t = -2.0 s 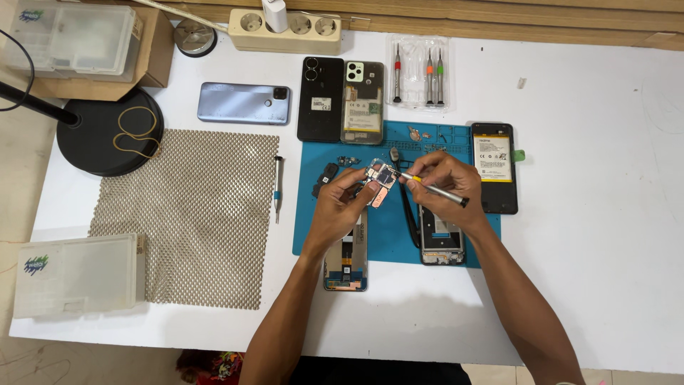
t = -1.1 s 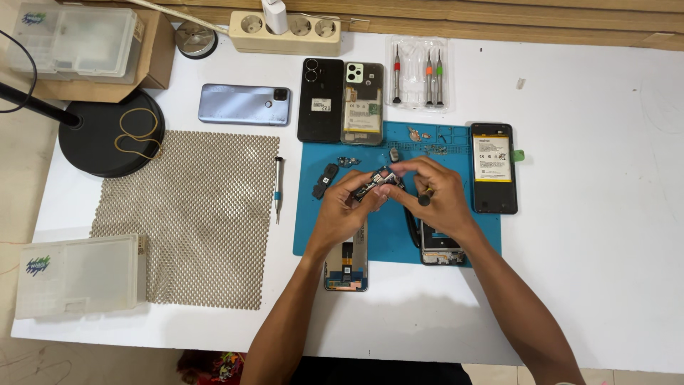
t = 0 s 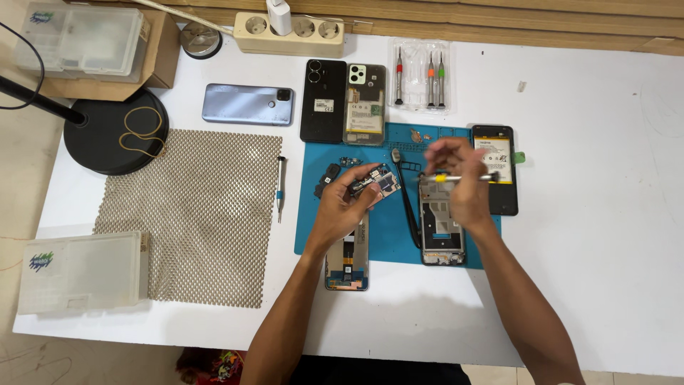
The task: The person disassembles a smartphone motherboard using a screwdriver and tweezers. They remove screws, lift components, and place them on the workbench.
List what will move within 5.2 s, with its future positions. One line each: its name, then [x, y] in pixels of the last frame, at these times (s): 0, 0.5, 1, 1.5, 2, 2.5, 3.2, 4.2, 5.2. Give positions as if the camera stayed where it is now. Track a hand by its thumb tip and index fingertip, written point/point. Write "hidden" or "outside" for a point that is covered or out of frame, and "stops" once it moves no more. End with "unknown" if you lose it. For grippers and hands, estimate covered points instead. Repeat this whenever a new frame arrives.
silver screwdriver with yellow band: [460, 178] [435, 173] [433, 166] [432, 166] [431, 163] [431, 165] [434, 166] [432, 169] [430, 175]
right hand: [479, 152]/[432, 155] [408, 178]/[418, 170] [409, 171]/[419, 161] [407, 173]/[418, 163] [406, 172]/[416, 163] [407, 175]/[415, 167] [412, 172]/[420, 165] [409, 175]/[418, 167] [405, 180]/[417, 173]

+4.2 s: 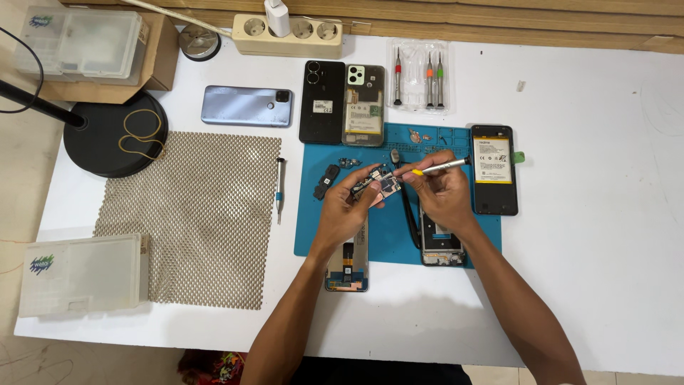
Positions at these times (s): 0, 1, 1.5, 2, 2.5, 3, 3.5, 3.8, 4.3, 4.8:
silver screwdriver with yellow band: [432, 169] [429, 175] [432, 169] [435, 171] [426, 176] [431, 172] [425, 171] [429, 169] [424, 178] [433, 183]
left hand: [379, 186]/[379, 168] [380, 187]/[380, 170] [380, 188]/[381, 171] [382, 190]/[382, 171] [381, 189]/[381, 170] [379, 186]/[383, 168] [379, 187]/[379, 171] [377, 186]/[376, 175] [373, 177]/[376, 175] [368, 178]/[378, 183]
right hand: [408, 175]/[418, 167] [405, 180]/[417, 173] [408, 175]/[419, 168] [410, 175]/[420, 169] [400, 181]/[411, 173] [407, 177]/[418, 170] [400, 184]/[408, 176] [406, 181]/[414, 172] [399, 190]/[409, 177] [405, 186]/[416, 176]

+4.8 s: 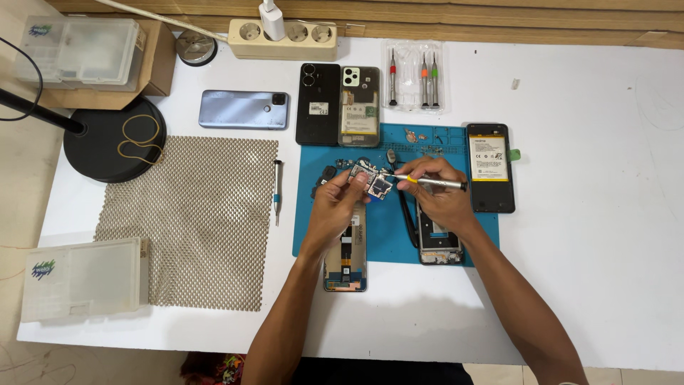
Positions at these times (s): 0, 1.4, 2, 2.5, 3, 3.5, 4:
small phone motherboard: [371, 180] [376, 187] [377, 190] [379, 182] [383, 178] stops
left hand: [365, 178]/[375, 183] [368, 177]/[378, 178] [372, 180]/[378, 182] [373, 182]/[385, 182] [381, 192]/[382, 174] stops
right hand: [401, 186]/[412, 175] [402, 184]/[411, 177] [396, 196]/[402, 190] [401, 186]/[410, 177] stops

